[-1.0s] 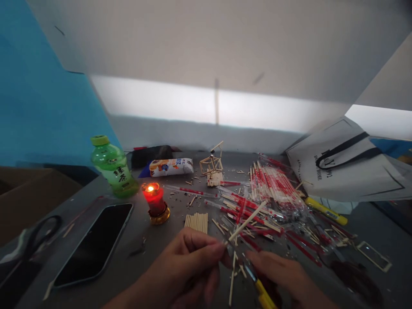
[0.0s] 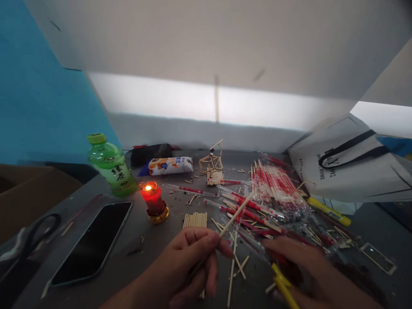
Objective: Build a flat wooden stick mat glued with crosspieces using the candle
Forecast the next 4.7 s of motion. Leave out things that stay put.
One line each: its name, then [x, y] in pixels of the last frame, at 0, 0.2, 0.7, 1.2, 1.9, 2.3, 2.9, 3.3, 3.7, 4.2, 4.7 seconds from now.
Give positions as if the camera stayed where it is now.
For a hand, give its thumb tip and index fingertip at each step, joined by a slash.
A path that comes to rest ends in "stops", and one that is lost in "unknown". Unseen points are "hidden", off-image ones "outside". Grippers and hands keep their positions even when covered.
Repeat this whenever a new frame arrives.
red and yellow scissors: hidden [292, 234] [301, 222] stops
long wooden stick: [224, 231] [224, 230] [232, 251] [210, 254] hidden hidden [221, 245] [209, 217] [198, 222] [204, 246] hidden
short wooden stick piece: hidden hidden hidden hidden [253, 277] [228, 278] [229, 230] [213, 198] [237, 186] [207, 202] [201, 211]
left hand: [217, 233]/[226, 256] [220, 232]/[232, 248] [236, 249]/[233, 271] [220, 226]/[228, 237] [228, 240]/[229, 234] [226, 231]/[227, 241] [231, 240]/[236, 245] [216, 217]/[218, 215] [203, 202]/[202, 209] [215, 235]/[213, 221] [197, 197]/[200, 204]

